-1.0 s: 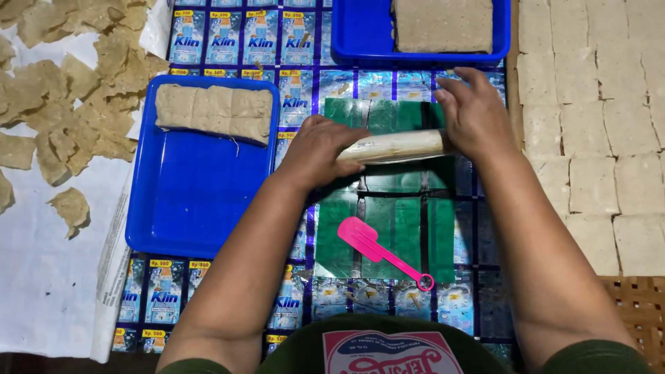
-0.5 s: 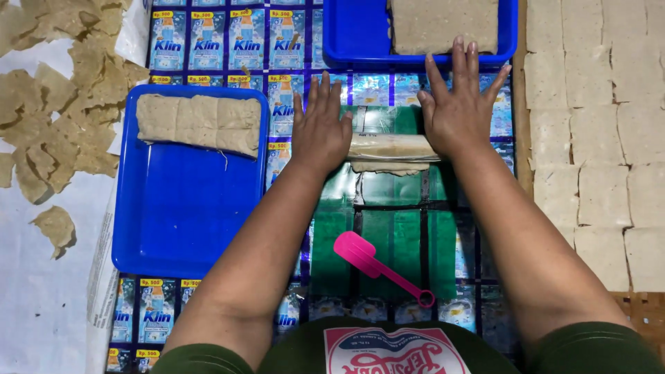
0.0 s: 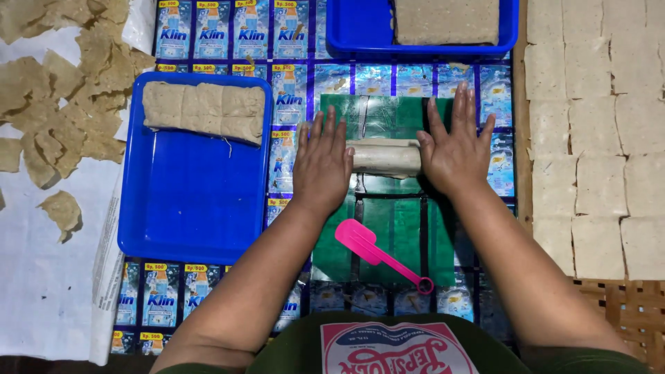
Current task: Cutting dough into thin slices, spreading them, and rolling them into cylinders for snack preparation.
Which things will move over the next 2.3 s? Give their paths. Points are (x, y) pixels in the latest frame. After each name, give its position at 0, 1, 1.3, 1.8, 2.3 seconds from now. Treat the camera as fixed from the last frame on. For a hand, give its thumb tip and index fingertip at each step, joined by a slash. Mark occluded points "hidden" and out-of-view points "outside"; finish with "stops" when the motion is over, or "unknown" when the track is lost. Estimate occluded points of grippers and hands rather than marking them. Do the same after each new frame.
cream-colored rolling pin: (384, 159) (377, 156) (382, 141) (380, 162) (392, 188)
left hand: (351, 148)/(344, 119) (347, 127)/(334, 105) (341, 99)/(330, 67) (347, 144)/(337, 121) (354, 185)/(344, 156)
right hand: (418, 133)/(431, 101) (402, 121)/(410, 91) (408, 83)/(426, 50) (401, 134)/(419, 107) (422, 192)/(442, 157)

